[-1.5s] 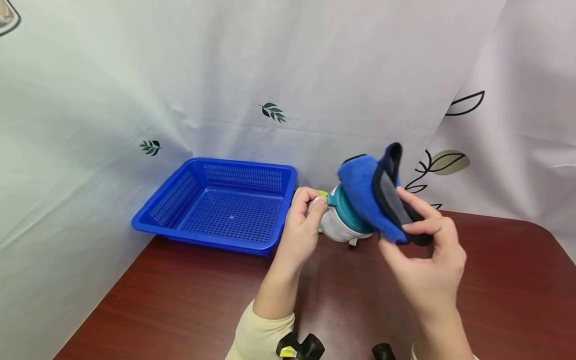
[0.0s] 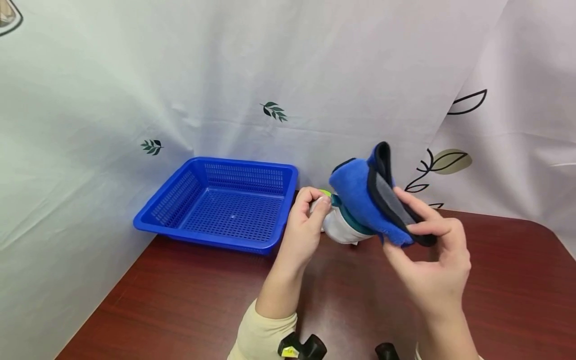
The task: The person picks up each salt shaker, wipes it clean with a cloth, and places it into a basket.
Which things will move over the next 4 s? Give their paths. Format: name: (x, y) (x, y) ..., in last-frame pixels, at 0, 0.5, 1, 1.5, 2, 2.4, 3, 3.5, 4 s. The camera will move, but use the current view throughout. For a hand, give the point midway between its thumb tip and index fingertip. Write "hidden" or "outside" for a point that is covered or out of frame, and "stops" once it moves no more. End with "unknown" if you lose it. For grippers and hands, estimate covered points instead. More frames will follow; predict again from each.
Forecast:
blue cloth: (371, 195) (393, 190) (394, 190) (378, 194) (370, 198) (399, 195) (403, 195) (402, 195) (373, 198)
teal-lidded salt shaker: (344, 224) (350, 211) (349, 208) (339, 214) (342, 227) (352, 212) (356, 211) (358, 213) (344, 225)
right hand: (401, 226) (414, 219) (420, 219) (413, 225) (399, 230) (410, 226) (412, 227) (416, 228) (401, 236)

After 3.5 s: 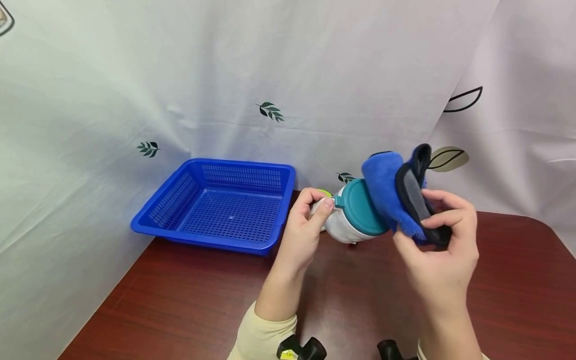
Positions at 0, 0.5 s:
blue cloth: (399, 194) (370, 198)
teal-lidded salt shaker: (356, 212) (341, 225)
right hand: (413, 226) (397, 235)

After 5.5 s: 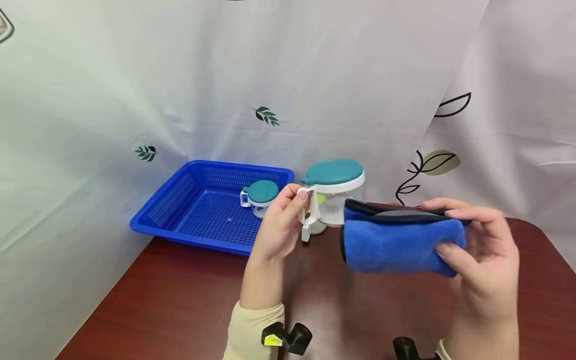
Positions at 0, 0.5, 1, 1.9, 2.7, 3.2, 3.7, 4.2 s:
blue cloth: (402, 240) (393, 235) (383, 236) (390, 230) (400, 227) (403, 227) (390, 230) (386, 231)
teal-lidded salt shaker: (336, 187) (345, 185) (350, 186) (350, 184) (340, 184) (340, 186) (343, 183) (348, 182)
left hand: (303, 197) (311, 201) (319, 206) (324, 214) (320, 205) (314, 206) (315, 205) (321, 208)
right hand: (446, 229) (436, 225) (424, 224) (431, 219) (414, 223) (419, 223) (407, 224) (405, 226)

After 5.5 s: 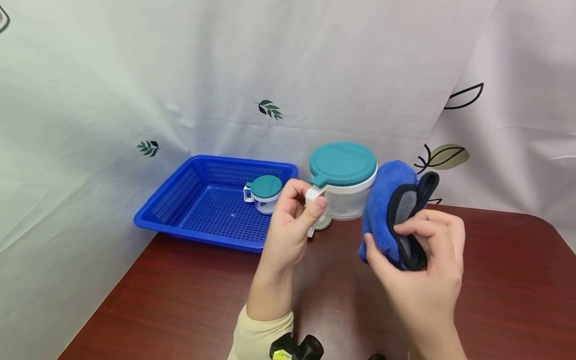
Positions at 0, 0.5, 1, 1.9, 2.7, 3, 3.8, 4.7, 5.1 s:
blue cloth: (396, 212) (427, 198) (395, 214) (417, 214) (394, 207) (392, 204) (392, 198) (404, 197) (396, 197)
teal-lidded salt shaker: (343, 179) (363, 189) (346, 178) (363, 189) (334, 178) (326, 181) (338, 197) (346, 198) (329, 186)
left hand: (317, 201) (331, 220) (327, 215) (328, 211) (300, 192) (287, 183) (297, 195) (299, 194) (286, 188)
right hand: (387, 243) (428, 214) (386, 242) (420, 222) (402, 219) (398, 219) (394, 213) (415, 205) (409, 210)

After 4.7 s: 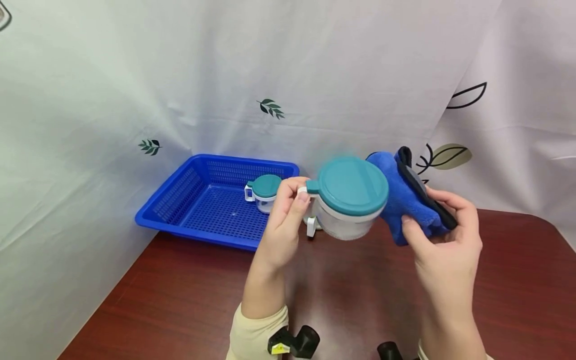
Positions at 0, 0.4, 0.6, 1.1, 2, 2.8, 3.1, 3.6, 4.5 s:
blue cloth: (407, 195) (399, 195) (403, 189) (409, 194) (417, 194) (409, 206) (405, 209) (402, 206) (396, 201)
teal-lidded salt shaker: (349, 196) (333, 184) (347, 192) (343, 193) (380, 223) (393, 266) (394, 271) (385, 258) (357, 243)
left hand: (303, 192) (290, 186) (301, 190) (297, 187) (334, 212) (346, 235) (350, 236) (342, 227) (323, 213)
right hand: (417, 203) (412, 208) (415, 202) (427, 206) (436, 202) (451, 216) (446, 218) (438, 216) (427, 207)

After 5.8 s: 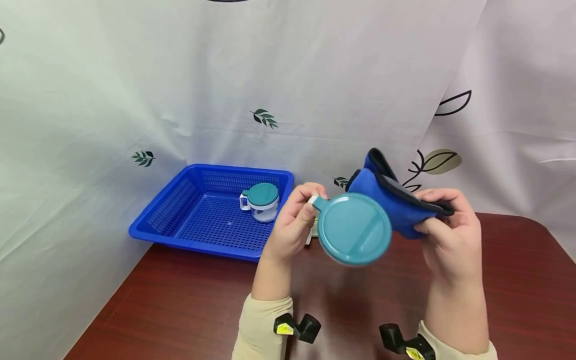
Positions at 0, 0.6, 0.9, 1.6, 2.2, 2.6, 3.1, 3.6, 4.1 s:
blue cloth: (394, 197) (378, 204) (399, 195) (408, 194) (390, 204) (399, 196) (385, 203) (404, 230) (395, 237)
teal-lidded salt shaker: (353, 229) (333, 182) (346, 192) (352, 189) (339, 177) (346, 182) (333, 182) (335, 190) (357, 186)
left hand: (313, 203) (295, 186) (301, 190) (306, 192) (297, 190) (306, 191) (294, 189) (294, 188) (314, 194)
right hand: (419, 214) (382, 220) (409, 207) (413, 216) (393, 230) (400, 219) (395, 224) (449, 222) (438, 220)

